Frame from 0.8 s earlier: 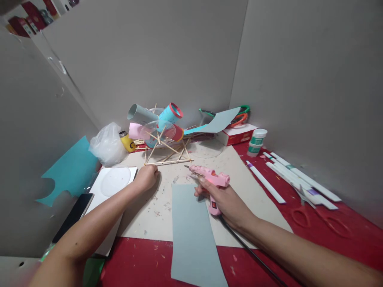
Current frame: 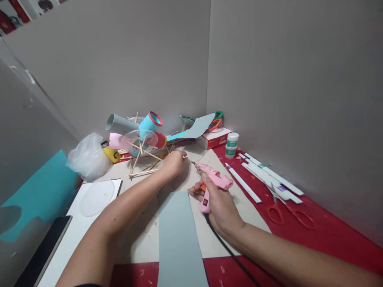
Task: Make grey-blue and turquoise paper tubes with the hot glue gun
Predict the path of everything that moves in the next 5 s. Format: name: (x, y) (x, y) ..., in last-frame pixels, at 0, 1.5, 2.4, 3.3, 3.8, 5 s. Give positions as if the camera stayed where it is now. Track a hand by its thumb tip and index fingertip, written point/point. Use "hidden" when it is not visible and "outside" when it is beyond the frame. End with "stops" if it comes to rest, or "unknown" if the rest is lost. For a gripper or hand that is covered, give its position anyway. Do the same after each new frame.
pink hot glue gun: (214, 179) (216, 171) (216, 173) (220, 173) (225, 169) (221, 193)
clear round plastic lid: (190, 151) (190, 151) (190, 151) (190, 151) (190, 147) (170, 205)
right hand: (201, 172)/(200, 183) (207, 165)/(205, 174) (205, 165)/(205, 175) (208, 164)/(207, 169) (209, 164)/(212, 169) (202, 189)/(205, 177)

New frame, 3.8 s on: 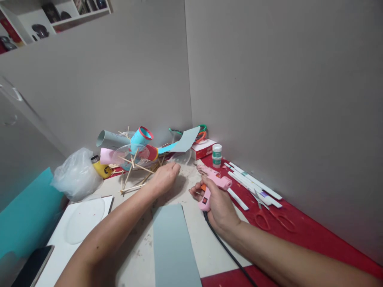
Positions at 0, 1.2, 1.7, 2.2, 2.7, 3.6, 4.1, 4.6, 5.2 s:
pink hot glue gun: (214, 179) (212, 204) (218, 206) (224, 209) stops
clear round plastic lid: (181, 159) (135, 233) (141, 221) (131, 230) (128, 233) (117, 248) (128, 243) (130, 244) (129, 241)
thin rubber band: hidden (172, 196) (173, 197) (179, 187) (173, 168) hidden hidden hidden hidden
left hand: (175, 174)/(177, 175) (134, 234)/(142, 233) (127, 209)/(124, 190) (141, 213)/(144, 204) (139, 209)/(143, 201) (141, 225)/(145, 216) (143, 222)/(146, 215) (143, 225)/(147, 218) (143, 220)/(142, 218)
right hand: (199, 176)/(201, 180) (194, 202)/(195, 189) (166, 200)/(174, 206) (175, 185)/(177, 189) (170, 166)/(171, 169) (134, 211)/(139, 215) (146, 239)/(147, 246) (151, 240)/(150, 251) (151, 237)/(149, 244)

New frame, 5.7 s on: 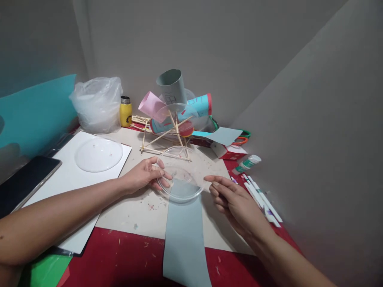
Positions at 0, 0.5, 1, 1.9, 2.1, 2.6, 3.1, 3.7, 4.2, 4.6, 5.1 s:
clear round plastic lid: (179, 179) (182, 184) (179, 206) (177, 187) (177, 186) (178, 183) (179, 183) (179, 186) (178, 185) (183, 188) (186, 193)
left hand: (169, 173)/(163, 169) (171, 175)/(171, 171) (177, 187)/(177, 187) (171, 173)/(167, 180) (171, 177)/(172, 184) (176, 194)/(186, 199) (176, 193)/(186, 193) (174, 186)/(180, 190) (176, 197)/(187, 194) (174, 184)/(181, 184) (174, 180)/(178, 180)
right hand: (212, 183)/(207, 180) (254, 178)/(239, 172) (197, 194)/(195, 202) (207, 175)/(204, 183) (179, 184)/(179, 202) (178, 183)/(177, 199) (181, 188)/(187, 201) (178, 183)/(186, 197) (180, 190)/(182, 201) (195, 179)/(196, 194) (220, 164)/(213, 169)

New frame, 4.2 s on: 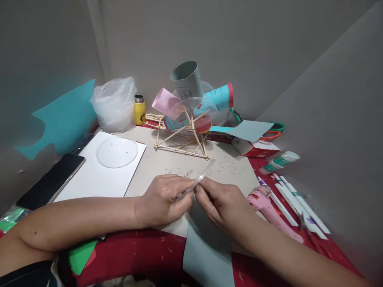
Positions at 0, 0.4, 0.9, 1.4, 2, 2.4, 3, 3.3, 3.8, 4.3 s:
clear round plastic lid: (194, 182) (199, 186) (203, 190) (197, 210) (196, 213) (191, 224) (193, 228) (200, 224) (202, 227) (201, 233)
left hand: (192, 194)/(205, 191) (190, 181)/(198, 181) (190, 177)/(195, 177) (200, 184)/(197, 169) (197, 192)/(198, 192) (187, 191)/(194, 198) (183, 193)/(195, 194) (190, 190)/(195, 186) (193, 188)/(192, 193) (196, 194)/(193, 193)
right hand: (197, 188)/(199, 199) (213, 177)/(215, 193) (244, 161)/(235, 166) (208, 188)/(203, 195) (199, 191)/(203, 207) (192, 191)/(193, 206) (194, 193)/(193, 208) (202, 191)/(199, 205) stops

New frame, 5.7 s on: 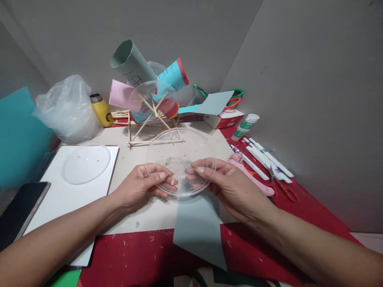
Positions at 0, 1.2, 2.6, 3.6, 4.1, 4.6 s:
pink hot glue gun: (245, 171) (245, 171) (245, 171) (239, 167) (264, 160) (315, 146)
clear round plastic lid: (181, 163) (171, 169) (172, 172) (174, 180) (125, 182) (102, 175)
left hand: (170, 174)/(171, 176) (164, 177)/(162, 173) (166, 180)/(168, 175) (168, 171)/(161, 175) (112, 183)/(112, 181) (83, 181)/(80, 182)
right hand: (194, 168)/(192, 166) (206, 150)/(207, 157) (183, 169)/(183, 171) (246, 174)/(246, 171) unknown

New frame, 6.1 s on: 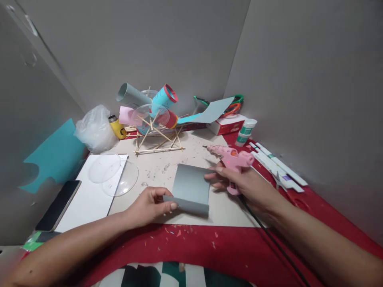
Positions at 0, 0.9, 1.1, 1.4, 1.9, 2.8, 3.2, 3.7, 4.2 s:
pink hot glue gun: (232, 160) (243, 191) (248, 192) (246, 196) (257, 188) (238, 165) (238, 168) (237, 163) (236, 165)
grey-blue paper sheet: (190, 191) (191, 189) (192, 189) (192, 189) (189, 182) (186, 175) stops
left hand: (179, 205)/(178, 209) (176, 181)/(180, 181) (174, 179)/(179, 180) (172, 176)/(177, 180) (175, 175)/(177, 179) (173, 175)/(180, 178) (175, 174)/(181, 177) stops
right hand: (213, 166)/(210, 166) (214, 194)/(203, 179) (217, 196)/(210, 183) (219, 198)/(206, 184) (220, 190)/(214, 169) (205, 172)/(212, 178) (204, 175)/(211, 175) (206, 170)/(215, 172) (205, 173)/(212, 175)

